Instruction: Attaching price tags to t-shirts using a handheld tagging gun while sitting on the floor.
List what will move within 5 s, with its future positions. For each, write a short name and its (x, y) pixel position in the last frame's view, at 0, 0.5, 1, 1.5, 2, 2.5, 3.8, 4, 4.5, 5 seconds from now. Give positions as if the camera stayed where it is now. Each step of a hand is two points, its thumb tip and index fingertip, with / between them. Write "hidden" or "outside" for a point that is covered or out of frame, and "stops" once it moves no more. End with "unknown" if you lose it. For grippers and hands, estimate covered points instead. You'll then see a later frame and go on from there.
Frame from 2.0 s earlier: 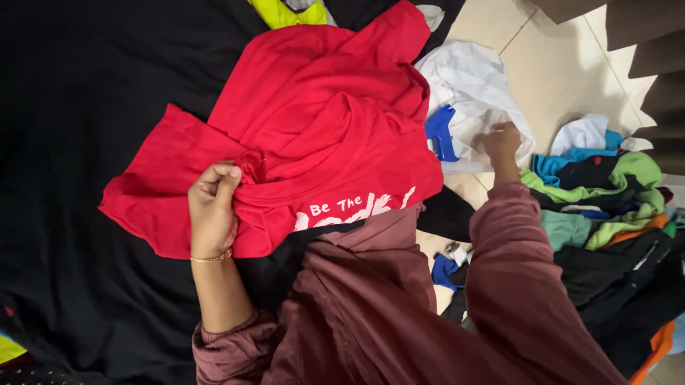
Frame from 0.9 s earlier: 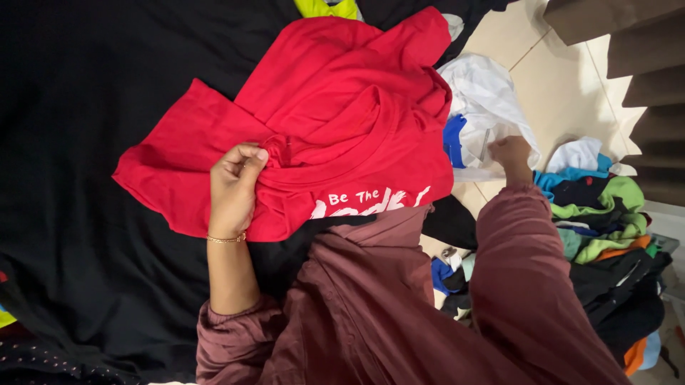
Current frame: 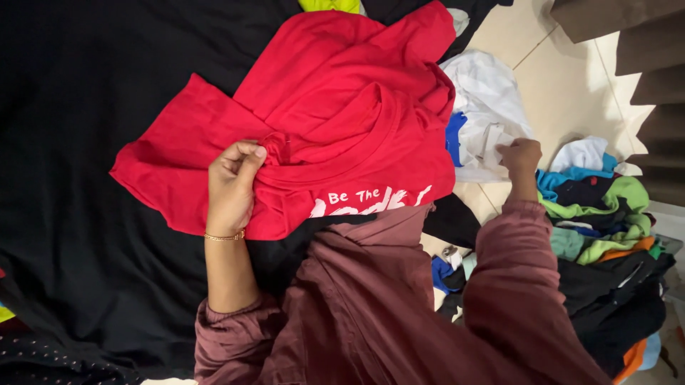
red printed t-shirt: (323, 128) (320, 125) (307, 129) (245, 132) (232, 137) (242, 134) (259, 134) (263, 135) (269, 135) (257, 140)
striped price tag: (493, 148) (496, 141) (416, 173) (288, 163) (275, 171) (278, 172) (275, 171) (279, 173) (284, 173) (276, 174)
blue tagging gun: (455, 136) (455, 136) hidden hidden hidden hidden hidden (447, 119) (453, 126) (324, 176)
left hand: (265, 150)/(264, 152) (263, 146)/(264, 147) (269, 156)/(265, 149) (256, 170)/(250, 161) (252, 179)/(249, 170) (257, 177)/(254, 168) (251, 168)/(250, 162) (255, 169)/(253, 161) stops
right hand: (500, 146)/(509, 146) (517, 129)/(519, 135) (418, 128)/(413, 128) (281, 157)/(274, 135) (271, 162)/(262, 144) (270, 162)/(262, 144) (438, 114)/(454, 101) (436, 128)/(459, 112) (454, 149)/(432, 99) (327, 191)/(309, 178)

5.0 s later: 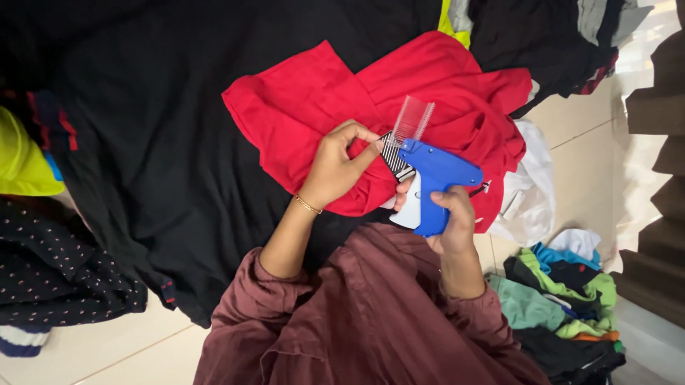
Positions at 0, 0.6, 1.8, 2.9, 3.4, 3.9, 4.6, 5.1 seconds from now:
left hand: (380, 148)/(381, 141) (381, 147)/(380, 142) (391, 153)/(391, 148) (392, 155)/(391, 148) (388, 148)/(375, 137) (384, 149)/(375, 140) (390, 154)/(387, 145) (394, 154)/(391, 142)
right hand: (435, 194)/(416, 174) (428, 199)/(417, 173) (445, 197)/(416, 171) (447, 183)/(411, 167) stops

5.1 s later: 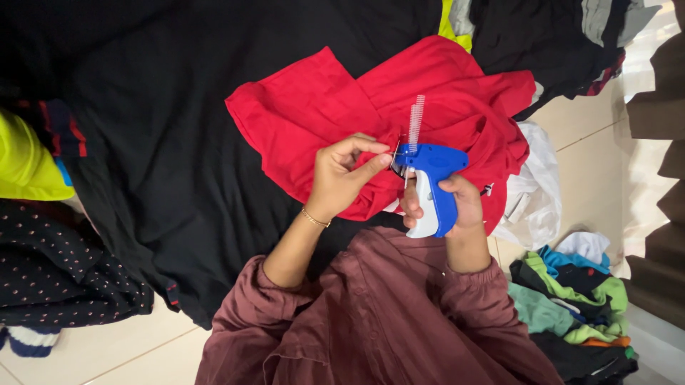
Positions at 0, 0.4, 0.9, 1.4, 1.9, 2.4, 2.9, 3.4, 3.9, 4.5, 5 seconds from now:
striped price tag: (398, 163) (394, 160) (390, 159) (385, 157) stops
blue tagging gun: (431, 180) (428, 174) (423, 175) (418, 175) (417, 174) (415, 175) (412, 173) (411, 176) (411, 174) (406, 170) (409, 169)
left hand: (392, 158)/(388, 147) (388, 154)/(385, 143) (386, 150)/(384, 140) (383, 143)/(385, 130) (383, 144)/(382, 135) (382, 148)/(382, 142) (379, 145)/(379, 140) (378, 143)/(378, 133) (373, 142)/(374, 134) (376, 139)/(378, 141) (375, 139)/(374, 133)
right hand: (447, 185)/(407, 172) (441, 182)/(403, 169) (434, 183)/(399, 166) (429, 183)/(394, 165) (429, 182)/(394, 166) (425, 183)/(393, 170) (416, 174)/(389, 164) (417, 183)/(387, 167) (416, 184)/(386, 167) (406, 173)/(380, 164) (417, 177)/(387, 162)

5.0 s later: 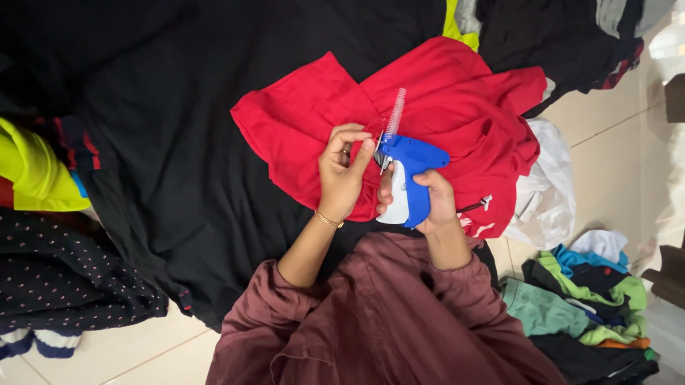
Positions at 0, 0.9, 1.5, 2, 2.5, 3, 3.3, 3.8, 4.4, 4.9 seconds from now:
red printed t-shirt: (405, 120) (407, 120) (401, 123) (405, 125) (413, 124) (386, 121) (386, 122) (392, 125) (398, 139) (404, 140)
striped price tag: (381, 158) (381, 160) (376, 164) (377, 167) (382, 168) (391, 170) (393, 171) (383, 154) (368, 143) (365, 140)
blue tagging gun: (410, 171) (412, 172) (405, 176) (408, 176) (418, 187) (422, 194) (427, 197) (441, 201) (599, 166) (510, 198)
left hand: (374, 141)/(373, 136) (373, 146)/(371, 136) (371, 155)/(371, 149) (374, 153)/(372, 146) (387, 170)/(377, 146) (381, 158)/(380, 148) (384, 159)/(382, 153) (366, 143)/(365, 141) (348, 136)/(345, 134) (352, 133)/(347, 127)
right hand: (418, 179)/(388, 165) (420, 176)/(387, 167) (413, 182)/(383, 174) (400, 174)/(390, 191) (418, 182)/(387, 185) (426, 187)/(394, 186) (426, 193)/(397, 189) (431, 197)/(411, 185) (561, 166)/(598, 165) (488, 206)/(509, 205)

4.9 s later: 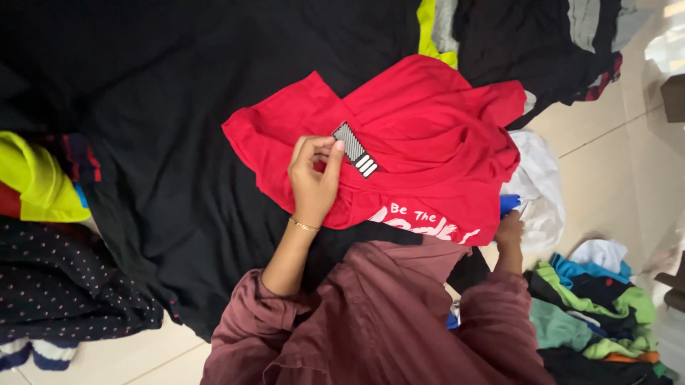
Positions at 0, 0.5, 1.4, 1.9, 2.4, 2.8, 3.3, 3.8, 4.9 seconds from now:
red printed t-shirt: (391, 148) (412, 149) (424, 156) (412, 146) (450, 174) (269, 317) (242, 227) outside (211, 29)
striped price tag: (354, 150) (372, 153) (384, 225) (378, 192) (356, 156) (224, 230) outside outside outside
blue tagging gun: (510, 203) (511, 233) stops
left hand: (341, 143)/(335, 137) (378, 179)/(371, 142) (379, 164)/(385, 147) (352, 192)/(355, 145) (265, 111)/(279, 98) outside outside outside (226, 217)/(179, 208)
right hand: (489, 213)/(510, 211) (472, 171)/(487, 152) (387, 227)/(398, 225) (494, 150)/(507, 142) (572, 221)/(596, 193) (521, 228)/(496, 214) (538, 56)/(543, 8) outside (406, 180)/(422, 137)

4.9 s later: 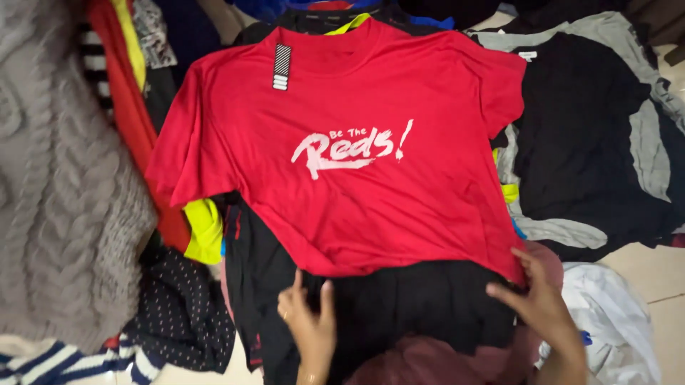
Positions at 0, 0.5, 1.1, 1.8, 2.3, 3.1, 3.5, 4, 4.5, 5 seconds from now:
red printed t-shirt: (353, 155) (360, 196) (388, 252) (538, 189) stops
black t-shirt with white neck label: (583, 134) (583, 134) (583, 134) (583, 134) (583, 134) (660, 126) (635, 149) (537, 247) (587, 183) (565, 241)
left hand: (329, 286)/(298, 270) (259, 294)/(274, 294) outside/(308, 358) (337, 254)/(304, 232) (333, 251)/(302, 225) (614, 262)/(626, 235) (625, 172)/(609, 183) (546, 189)/(550, 171) (580, 85)/(593, 78) (393, 153)/(405, 153)
right hand: (494, 289)/(511, 251) (564, 251)/(558, 242) (551, 300)/(554, 290) (462, 260)/(471, 230) (562, 190)/(591, 171) (604, 175)/(612, 170) (618, 265)/(598, 250) (665, 215)/(682, 216) outside outside

